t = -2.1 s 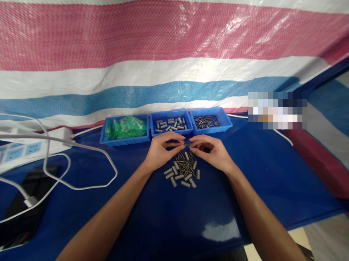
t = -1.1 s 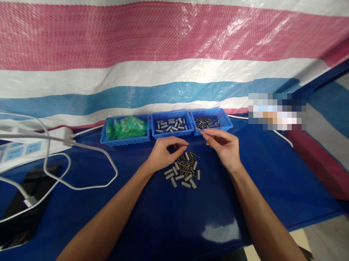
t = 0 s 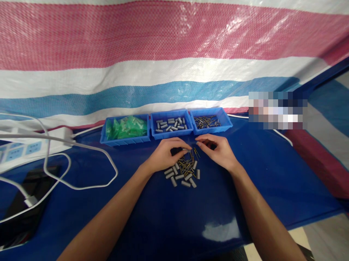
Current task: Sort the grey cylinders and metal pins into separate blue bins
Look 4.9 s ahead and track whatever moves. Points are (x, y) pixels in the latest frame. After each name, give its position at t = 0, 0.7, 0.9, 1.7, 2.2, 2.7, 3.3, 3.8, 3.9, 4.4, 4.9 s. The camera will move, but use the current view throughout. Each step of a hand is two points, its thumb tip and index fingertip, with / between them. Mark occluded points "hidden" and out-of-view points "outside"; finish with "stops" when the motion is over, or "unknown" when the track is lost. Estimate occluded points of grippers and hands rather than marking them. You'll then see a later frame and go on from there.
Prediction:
left hand: (187, 152)/(192, 151) (187, 149)/(186, 142) (187, 148)/(185, 144) (185, 146)/(188, 148) (185, 149)/(191, 150) (184, 146)/(188, 149) (187, 149)/(190, 147) (186, 144)/(185, 147) stops
right hand: (198, 144)/(195, 141) (193, 149)/(190, 143) (189, 153)/(188, 144) (190, 134)/(188, 123) (197, 153)/(195, 148) (192, 151)/(186, 146) (190, 148)/(196, 142) (193, 146)/(194, 142) stops

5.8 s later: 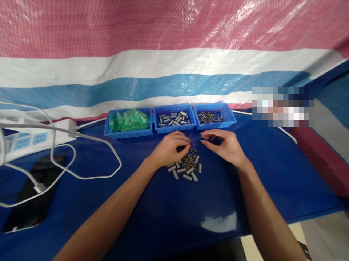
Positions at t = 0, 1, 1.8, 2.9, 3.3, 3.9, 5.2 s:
thin metal pin: (192, 148) (193, 141) (192, 138) hidden hidden hidden hidden
thin metal pin: hidden hidden hidden (193, 149) (193, 143) (193, 139) hidden
left hand: (190, 146)/(194, 149) (189, 143)/(192, 143) (190, 138)/(185, 144) (192, 149)/(192, 153) (189, 145)/(192, 147) (189, 140)/(189, 141) (186, 143)/(188, 147)
right hand: (203, 141)/(201, 135) (194, 142)/(198, 139) (199, 137)/(196, 137) (195, 150)/(195, 146) (197, 146)/(195, 145) (197, 144)/(197, 138) (207, 133)/(207, 127)

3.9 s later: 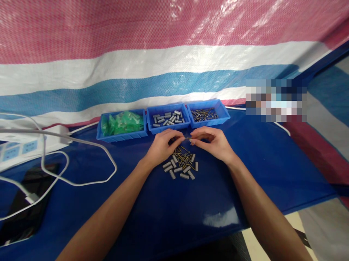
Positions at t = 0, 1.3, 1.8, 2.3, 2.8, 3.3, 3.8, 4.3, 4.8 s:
thin metal pin: hidden hidden (184, 144) (186, 142) (187, 143) (186, 140) (186, 138) (192, 128) hidden
left hand: (184, 139)/(184, 140) (181, 142)/(183, 146) (178, 143)/(186, 143) (180, 144)/(181, 143) (180, 143)/(181, 144) (183, 141)/(184, 140) (183, 139)/(184, 142) (179, 141)/(182, 145) (180, 147)/(183, 148)
right hand: (191, 143)/(192, 137) (200, 131)/(200, 125) (194, 140)/(191, 137) (192, 143)/(188, 142) (190, 146)/(187, 141) (188, 142)/(188, 140) (190, 141)/(190, 137) (197, 133)/(197, 128) (201, 130)/(199, 125)

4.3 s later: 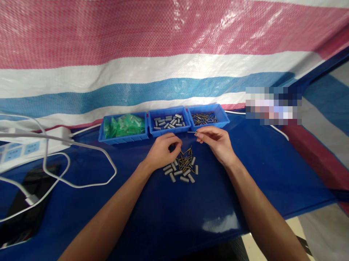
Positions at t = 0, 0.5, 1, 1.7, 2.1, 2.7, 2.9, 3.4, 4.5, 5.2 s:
thin metal pin: hidden (184, 153) (187, 144) (185, 142) (186, 143) hidden hidden hidden hidden hidden
left hand: (179, 144)/(182, 148) (180, 150)/(183, 151) (182, 145)/(183, 146) (183, 144)/(183, 144) (185, 148)/(185, 145) (182, 144)/(180, 143) (181, 144)/(178, 142) (179, 145)/(183, 142) (174, 154)/(185, 152) (176, 150)/(176, 154)
right hand: (197, 137)/(198, 131) (201, 134)/(200, 129) (193, 145)/(189, 142) (188, 148)/(187, 143) (188, 146)/(187, 144) (202, 130)/(200, 123) (201, 131)/(199, 126) (203, 130)/(200, 129) (202, 132)/(200, 132) (199, 134)/(197, 133)

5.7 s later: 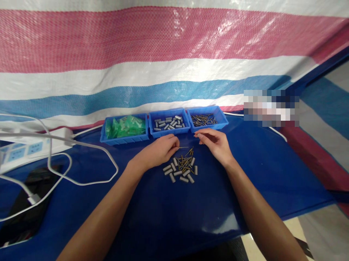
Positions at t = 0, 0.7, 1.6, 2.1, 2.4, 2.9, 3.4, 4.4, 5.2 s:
thin metal pin: (183, 148) (188, 140) (196, 132) hidden hidden hidden hidden hidden hidden
thin metal pin: hidden hidden hidden hidden (181, 153) (181, 149) (181, 148) (186, 143) hidden
left hand: (178, 148)/(177, 151) (184, 138)/(180, 144) (187, 144)/(186, 147) (179, 152)/(193, 153) (177, 149)/(182, 152) (175, 148)/(182, 148) (187, 143)/(183, 140) (187, 146)/(185, 139) (175, 147)/(185, 142)
right hand: (198, 135)/(195, 135) (195, 140)/(192, 134) (201, 136)/(202, 132) (210, 128)/(210, 126) (209, 129)/(208, 127) (207, 131)/(206, 128) (198, 137)/(196, 134) (191, 146)/(190, 141) (204, 130)/(205, 122)

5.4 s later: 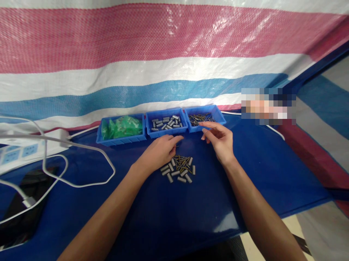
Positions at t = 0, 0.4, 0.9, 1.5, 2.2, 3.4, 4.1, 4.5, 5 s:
thin metal pin: (176, 152) (184, 144) (185, 141) (186, 142) hidden hidden hidden hidden hidden
thin metal pin: hidden hidden hidden hidden hidden (178, 155) (178, 146) (179, 140) (185, 138)
left hand: (174, 147)/(183, 140) (181, 145)/(186, 145) (185, 140)/(181, 146) (186, 144)/(184, 146) (180, 146)/(187, 146) (174, 153)/(184, 148) (177, 148)/(185, 139) (179, 139)/(179, 128) (184, 141)/(183, 135)
right hand: (202, 130)/(201, 125) (195, 138)/(192, 135) (189, 148)/(188, 140) (189, 147)/(188, 141) (202, 130)/(205, 119) (191, 137)/(189, 136) (191, 137)/(189, 137) (188, 146)/(190, 143) (189, 141)/(190, 138)

